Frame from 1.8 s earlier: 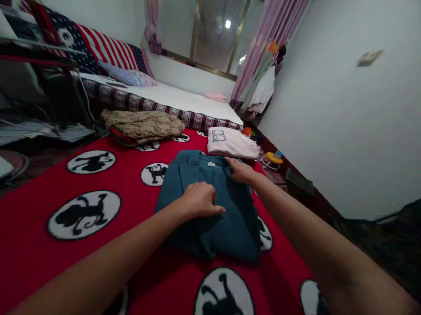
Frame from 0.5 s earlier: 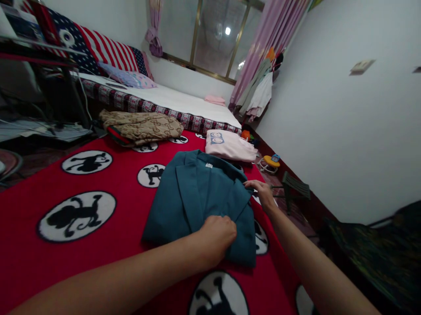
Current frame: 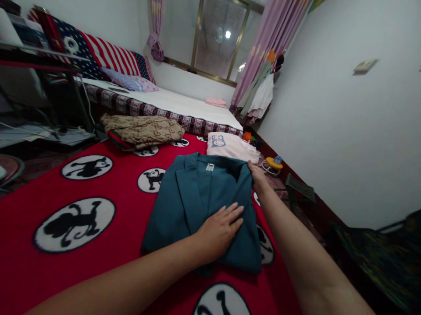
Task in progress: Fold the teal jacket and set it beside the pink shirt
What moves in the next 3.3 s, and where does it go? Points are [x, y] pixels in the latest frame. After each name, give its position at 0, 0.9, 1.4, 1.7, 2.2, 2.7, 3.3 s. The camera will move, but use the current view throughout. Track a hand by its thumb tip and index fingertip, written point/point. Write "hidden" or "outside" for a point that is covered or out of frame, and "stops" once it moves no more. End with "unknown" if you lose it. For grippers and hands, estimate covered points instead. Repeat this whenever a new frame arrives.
left hand: [236, 233]/[245, 221] [244, 238]/[252, 226] [183, 173]/[173, 161] [185, 172]/[184, 159] [191, 233]/[207, 226] [194, 207]/[205, 216] [182, 172]/[175, 161]

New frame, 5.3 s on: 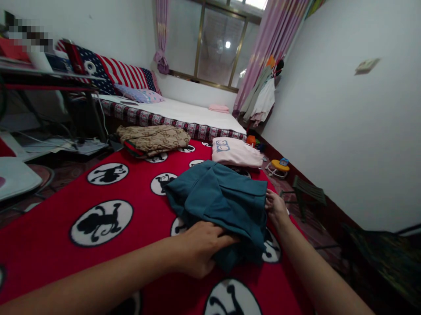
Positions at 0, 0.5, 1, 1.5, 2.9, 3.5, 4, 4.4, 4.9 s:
teal jacket: [220, 207] [220, 204] [222, 210] [223, 208] [232, 215] [231, 219] [232, 220] [234, 224] [230, 225]
left hand: [214, 261]/[244, 241] [226, 270]/[238, 246] [186, 205]/[207, 203] [183, 194]/[197, 193] [207, 235]/[216, 221] [195, 197]/[200, 197] [204, 198]/[205, 188] [199, 191]/[195, 179] [201, 200]/[205, 183]
right hand: [264, 188]/[263, 189] [259, 206]/[256, 216] [251, 254]/[247, 224] [244, 249]/[238, 239] [262, 209]/[265, 194] [271, 220]/[270, 221] [261, 189]/[263, 190] [264, 196]/[271, 196] [252, 207]/[249, 193]

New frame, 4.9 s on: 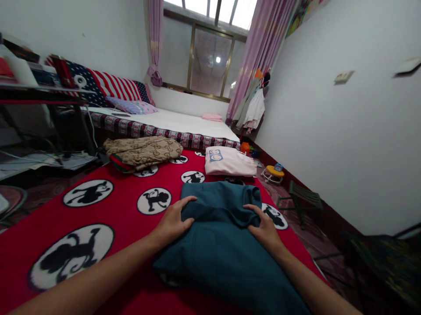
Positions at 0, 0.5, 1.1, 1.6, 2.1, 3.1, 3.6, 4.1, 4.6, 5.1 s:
teal jacket: [224, 246] [248, 151] [231, 163] [226, 160] [227, 161] [233, 162] stops
beige patterned jacket: [143, 152] [143, 152] [143, 152] [143, 152] [143, 152] [143, 152] [143, 152] [146, 152] [168, 203] [171, 204]
left hand: [192, 218]/[196, 199] [216, 138]/[218, 123] [213, 172]/[211, 160] [211, 176]/[215, 164] [209, 175]/[214, 169] [205, 204]/[210, 195] [143, 152]/[123, 144] [143, 152]/[138, 156] outside/[185, 310] [180, 212]/[171, 189]
right hand: [248, 223]/[244, 206] [261, 136]/[263, 123] [247, 163]/[256, 162] [248, 158]/[245, 155] [243, 160]/[242, 158] [216, 196]/[221, 189] [217, 197]/[221, 191] [219, 196]/[220, 190] [240, 191]/[230, 189] unknown

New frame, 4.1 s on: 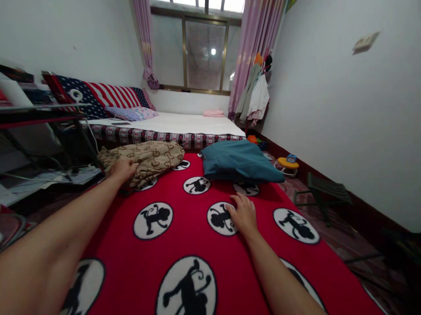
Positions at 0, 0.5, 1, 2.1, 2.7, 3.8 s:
beige patterned jacket: [142, 163] [160, 237] [168, 234] stops
left hand: [138, 163]/[134, 168] outside [184, 232]/[171, 204] [186, 231]/[175, 207] stops
right hand: [229, 204]/[230, 197] [254, 201]/[241, 196] unknown

